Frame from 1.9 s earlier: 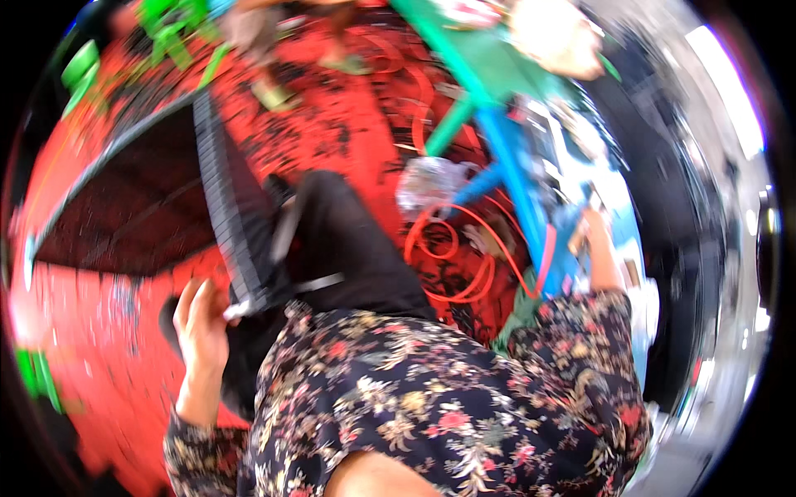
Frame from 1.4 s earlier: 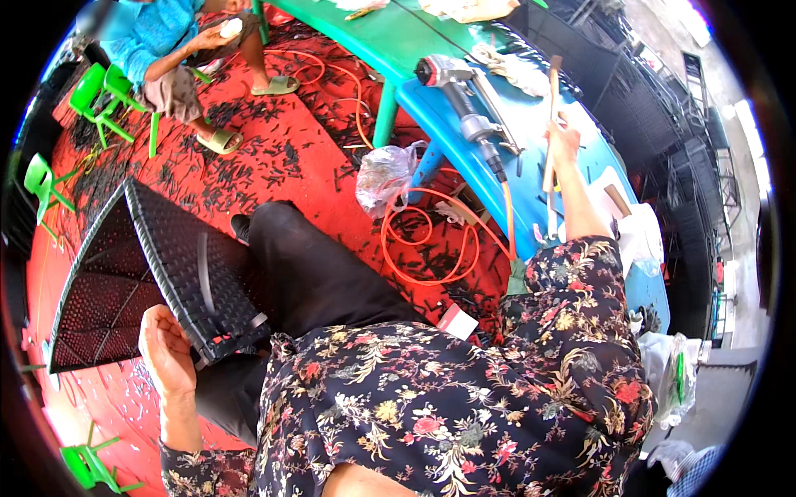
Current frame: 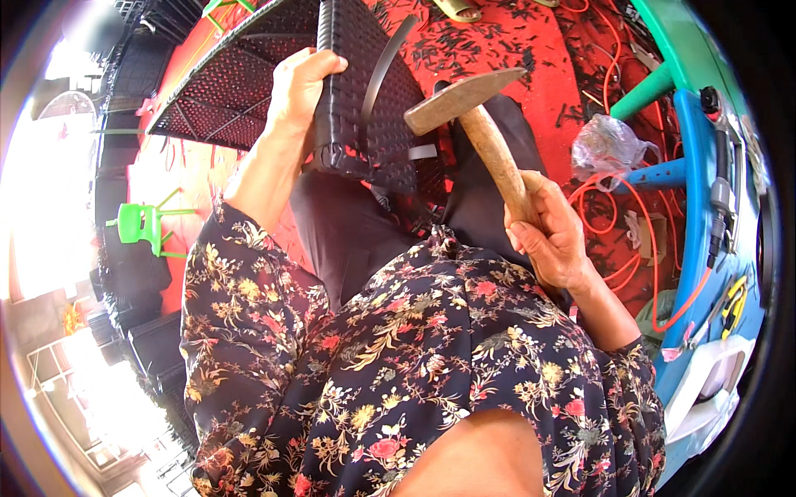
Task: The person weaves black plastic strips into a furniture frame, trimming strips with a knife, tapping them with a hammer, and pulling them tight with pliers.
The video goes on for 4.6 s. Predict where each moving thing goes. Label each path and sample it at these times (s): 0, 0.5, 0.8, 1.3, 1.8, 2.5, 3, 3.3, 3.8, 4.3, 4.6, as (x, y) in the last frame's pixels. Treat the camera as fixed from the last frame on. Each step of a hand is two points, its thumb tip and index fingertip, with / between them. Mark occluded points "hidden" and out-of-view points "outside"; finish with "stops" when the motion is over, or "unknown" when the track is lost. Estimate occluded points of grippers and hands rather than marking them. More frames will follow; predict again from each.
black woven furniture frame: (305, 87) (307, 97) (290, 96) (283, 67) (285, 85) (289, 80) (285, 81) (288, 80) stops
wooden-handled hammer: (488, 143) (441, 165) (450, 159) (456, 116) (466, 125) (441, 134) (470, 130) (466, 127) (412, 143) (469, 128) (473, 122)
left hand: (337, 62)/(334, 70) (329, 86)/(336, 109) (369, 94)/(363, 91) (334, 32)/(338, 54) (303, 54)/(332, 56) (304, 47)/(334, 43) (305, 42)/(335, 39) (299, 49)/(331, 38) (302, 48)/(325, 40) (307, 43)/(333, 37) (312, 42)/(339, 35)
right hand: (510, 223)/(509, 176) (476, 233)/(467, 187) (483, 227)/(474, 186) (477, 188)/(471, 139) (482, 203)/(484, 146) (459, 203)/(459, 150) (458, 206)/(468, 146) (453, 201)/(461, 148) (425, 199)/(438, 147) (437, 201)/(454, 146) (443, 200)/(457, 148)

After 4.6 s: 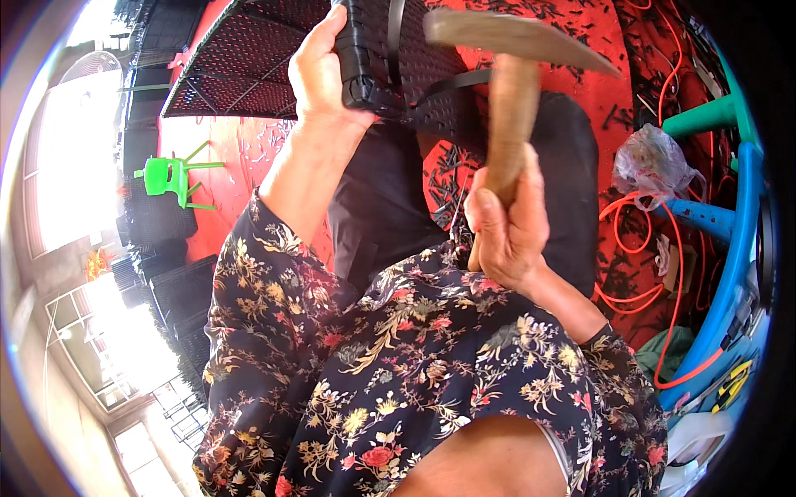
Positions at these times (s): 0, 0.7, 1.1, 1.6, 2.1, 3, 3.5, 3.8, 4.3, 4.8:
black woven furniture frame: (311, 56) (305, 53) (300, 33) (274, 53) (263, 71) (327, 81) (244, 76) (238, 80) (238, 75) (230, 77)
wooden-handled hammer: (511, 114) (451, 128) (540, 132) outside (607, 176) hidden (738, 333) hidden hidden hidden
left hand: (330, 15)/(360, 7) (319, 12)/(348, 4) (353, 24)/(365, 31) (403, 69)/(386, 66) (403, 88)/(387, 74) (341, 136)/(348, 111) (378, 140)/(367, 118) (384, 133)/(371, 112) (399, 146)/(384, 118) (397, 160)/(363, 86)
right hand: (469, 196)/(490, 141) (448, 194)/(469, 140) (520, 170)/(537, 129) (530, 42)/outside (582, 216)/(599, 152) unknown

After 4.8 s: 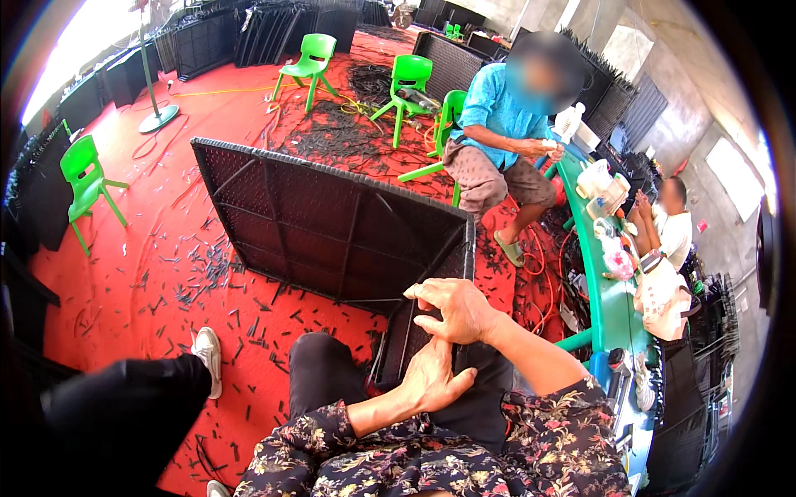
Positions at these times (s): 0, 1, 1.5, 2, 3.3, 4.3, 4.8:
black woven furniture frame: (354, 236) (363, 244) (373, 254) (400, 277) (371, 273) (425, 320) (439, 318)
long black plastic strip: (506, 348) (506, 348) (506, 348) (507, 343) (429, 319) (430, 330) (417, 316)
left hand: (471, 373)/(454, 325) (463, 366)/(448, 339) (460, 366)/(443, 341) (464, 351)/(447, 338) (421, 372)/(412, 353) (391, 383)/(391, 372) (372, 357)/(373, 343)
right hand: (423, 321)/(410, 295) outside outside (544, 356)/(535, 340) (447, 343)/(453, 328) (435, 329)/(447, 332) (419, 321)/(434, 323)

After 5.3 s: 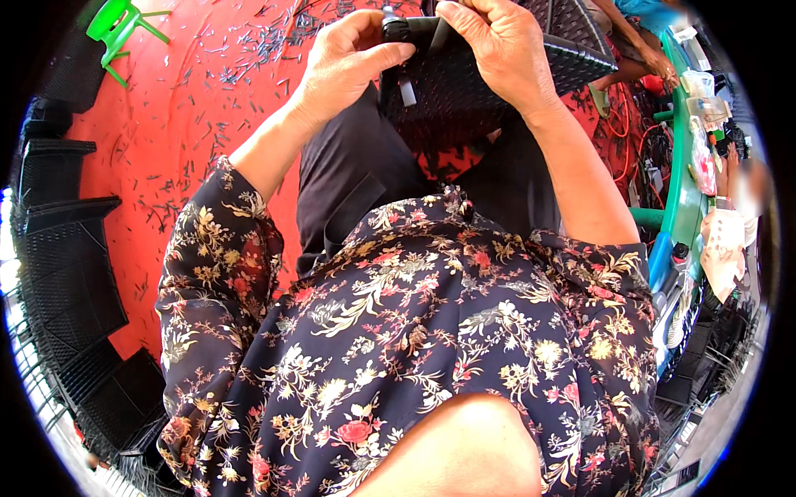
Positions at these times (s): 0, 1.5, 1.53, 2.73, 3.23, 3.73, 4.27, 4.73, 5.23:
black woven furniture frame: (485, 68) (530, 44) (530, 41) (520, 51) (505, 54) (499, 59) (489, 71) (458, 105) (451, 107)
long black plastic strip: (442, 31) (533, 49) (533, 47) (520, 59) (501, 62) (501, 49) (467, 28) hidden hidden
left hand: (400, 52)/(403, 32) (445, 38)/(459, 12) (445, 26)/(459, 9) (427, 46)/(430, 12) (418, 44)/(408, 8) (411, 40)/(406, 18) (409, 21)/(403, 37) (354, 28)/(369, 31) (360, 14)/(370, 16)
right hand: (447, 5)/(467, 21) (536, 42)/(515, 55) (536, 39)/(514, 52) (531, 61)/(508, 59) (509, 67)/(484, 67) (508, 54)/(483, 56) (478, 26)/(472, 54) (392, 11)/(402, 38) outside

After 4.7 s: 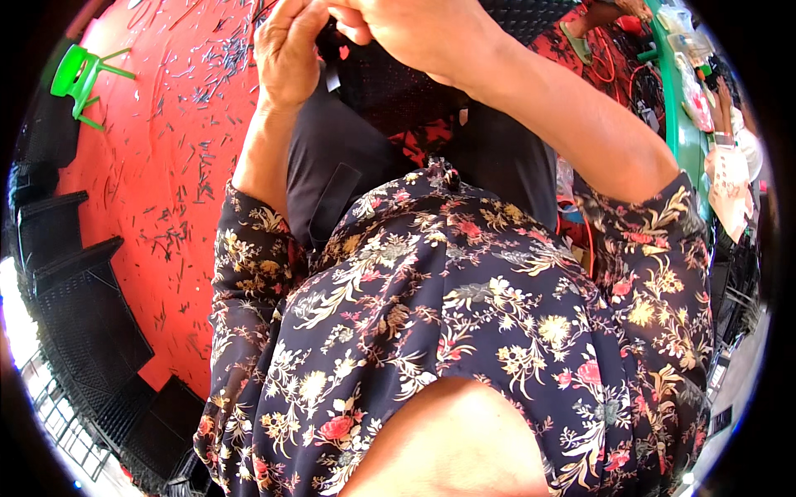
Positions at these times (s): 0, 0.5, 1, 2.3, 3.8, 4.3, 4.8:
black woven furniture frame: (423, 68) (417, 73) (434, 56) (472, 17) (450, 12) stops
long black plastic strip: hidden hidden hidden outside outside outside (482, 28)
left hand: (295, 14)/(311, 14) outside outside/(331, 4) (345, 9)/outside outside/(378, 7) (354, 0)/(370, 5) (360, 6)/(367, 10)
right hand: outside/(332, 6) outside outside outside outside outside (381, 4)/(391, 11)

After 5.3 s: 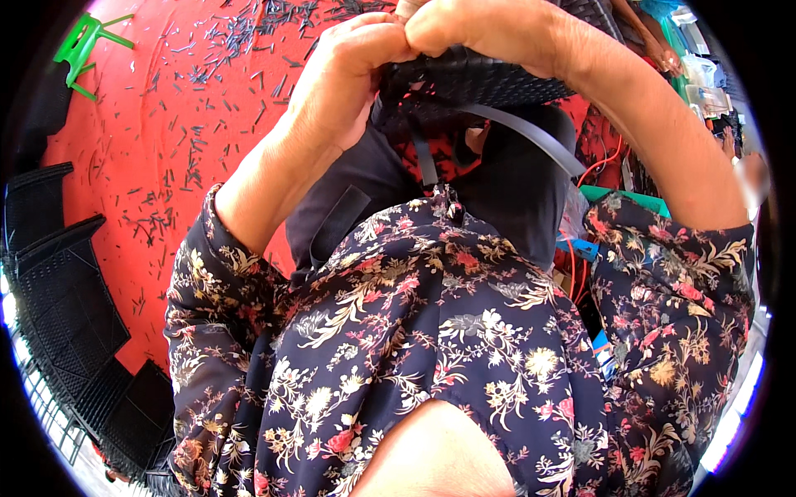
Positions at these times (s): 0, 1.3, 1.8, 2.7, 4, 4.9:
black woven furniture frame: (485, 75) (496, 55) (506, 58) (485, 85) (514, 60) (483, 53)
long black plastic strip: (522, 127) (505, 111) (494, 131) (459, 131) (507, 122) outside
left hand: (398, 50)/(415, 45) (400, 42)/(412, 37) (406, 34)/(408, 34) (394, 36)/(412, 23) (390, 34)/(402, 15) (405, 17)/(415, 34)
right hand: (413, 52)/(436, 57) (438, 51)/(423, 44) (436, 78)/(449, 45) (417, 39)/(445, 49) (409, 14)/outside (418, 5)/(430, 9)

